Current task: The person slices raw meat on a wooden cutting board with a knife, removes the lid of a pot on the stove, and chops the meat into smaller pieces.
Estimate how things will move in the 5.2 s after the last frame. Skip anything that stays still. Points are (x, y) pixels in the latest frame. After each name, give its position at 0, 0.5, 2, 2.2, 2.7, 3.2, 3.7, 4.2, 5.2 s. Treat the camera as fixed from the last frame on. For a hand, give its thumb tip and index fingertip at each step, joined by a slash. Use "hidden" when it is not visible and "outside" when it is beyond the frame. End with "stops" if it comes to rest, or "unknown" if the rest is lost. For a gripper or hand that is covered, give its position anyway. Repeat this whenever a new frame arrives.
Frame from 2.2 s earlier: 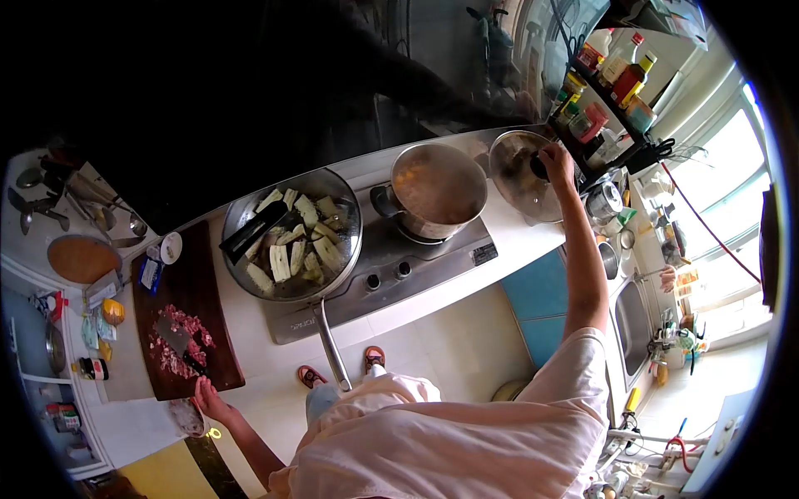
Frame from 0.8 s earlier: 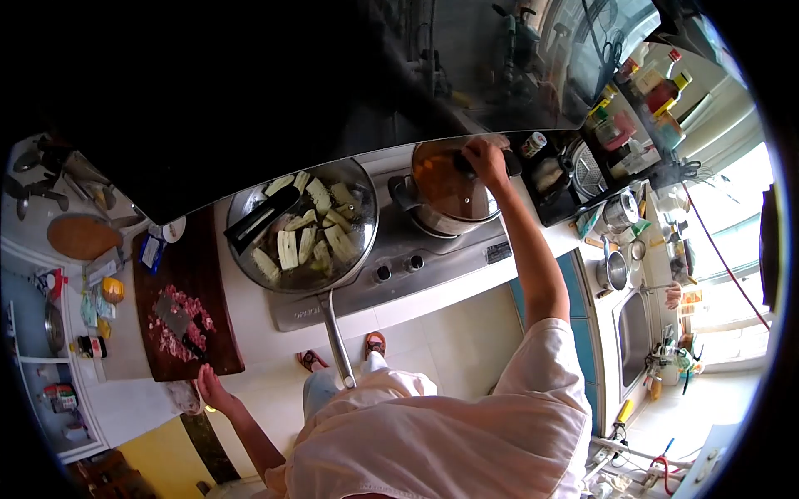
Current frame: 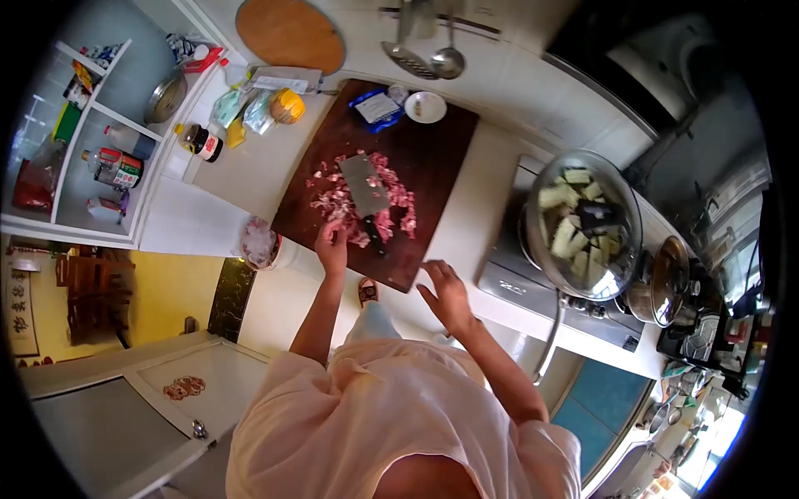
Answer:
cleaver with black handle: (366, 193) (366, 182) (384, 220) (381, 188) (387, 205) (389, 215) (382, 211) (383, 212) (376, 200)
left hand: (342, 227)/(341, 221) (357, 238)/(359, 226) (372, 214)/(378, 204) (374, 219)/(377, 209) (378, 210)/(378, 198) (366, 207)/(368, 199) (368, 211)/(375, 205) (366, 210)/(371, 203) (360, 209)/(364, 202)
right hand: (421, 288)/(425, 264) (380, 222)/(392, 206) (385, 258)/(398, 255) (380, 223)/(392, 221) (391, 240)/(401, 231) (376, 257)/(387, 251) (377, 248)/(387, 242) (378, 252)/(385, 252) (371, 248)/(379, 247)

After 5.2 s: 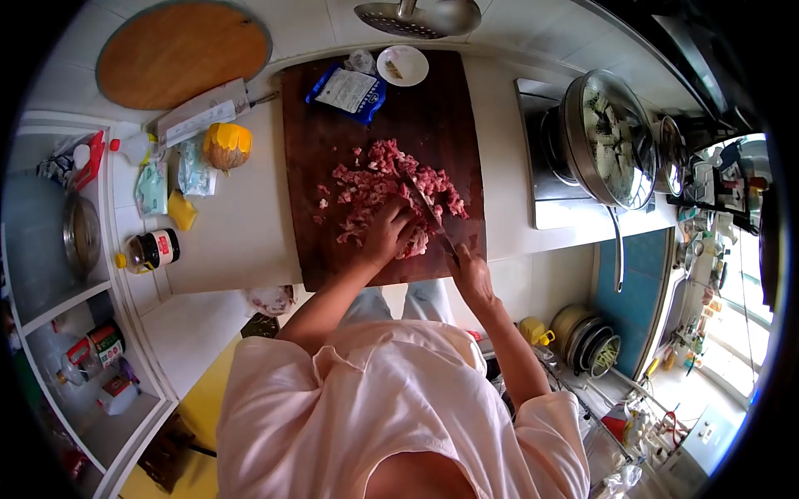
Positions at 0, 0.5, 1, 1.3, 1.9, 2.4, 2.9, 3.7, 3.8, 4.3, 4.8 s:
cleaver with black handle: (423, 203) (399, 173) (415, 184) (441, 187) (421, 183) (388, 154) (426, 213) (407, 185) (415, 196) (413, 202) (427, 212)
left hand: (413, 223)/(414, 213) (414, 226)/(413, 217) (400, 188)/(397, 176) (392, 185)/(394, 177) (393, 179)/(394, 168) (396, 184)/(397, 176) (407, 223)/(408, 215) (411, 219)/(412, 213) (410, 220)/(410, 212) (405, 253)/(402, 235) (382, 226)/(378, 217)
right hand: (450, 258)/(458, 252) (420, 212)/(427, 205) (436, 232)/(441, 224) (453, 238)/(458, 233) (444, 229)/(451, 225) (409, 192)/(417, 187) (450, 260)/(457, 253) (425, 231)/(436, 219) (432, 241)/(439, 232) (431, 253)/(438, 240) (429, 274)/(440, 267)

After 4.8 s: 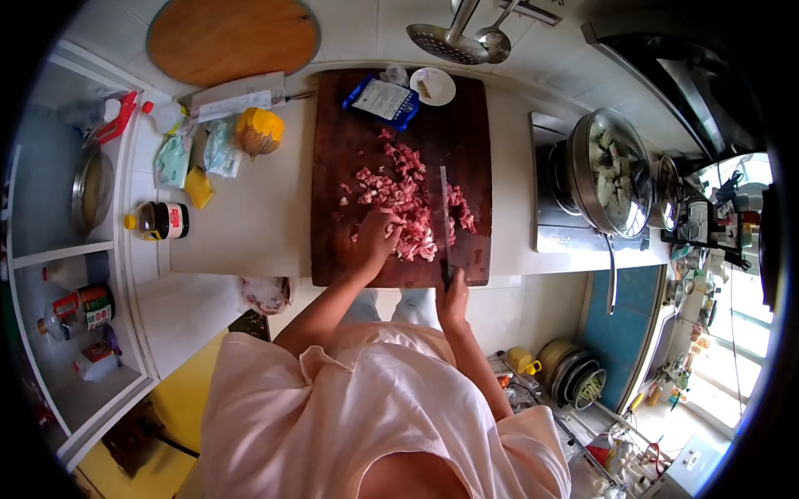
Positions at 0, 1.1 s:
cleaver with black handle: (443, 218) (426, 216)
left hand: (400, 227)/(397, 218) (388, 252)/(387, 237)

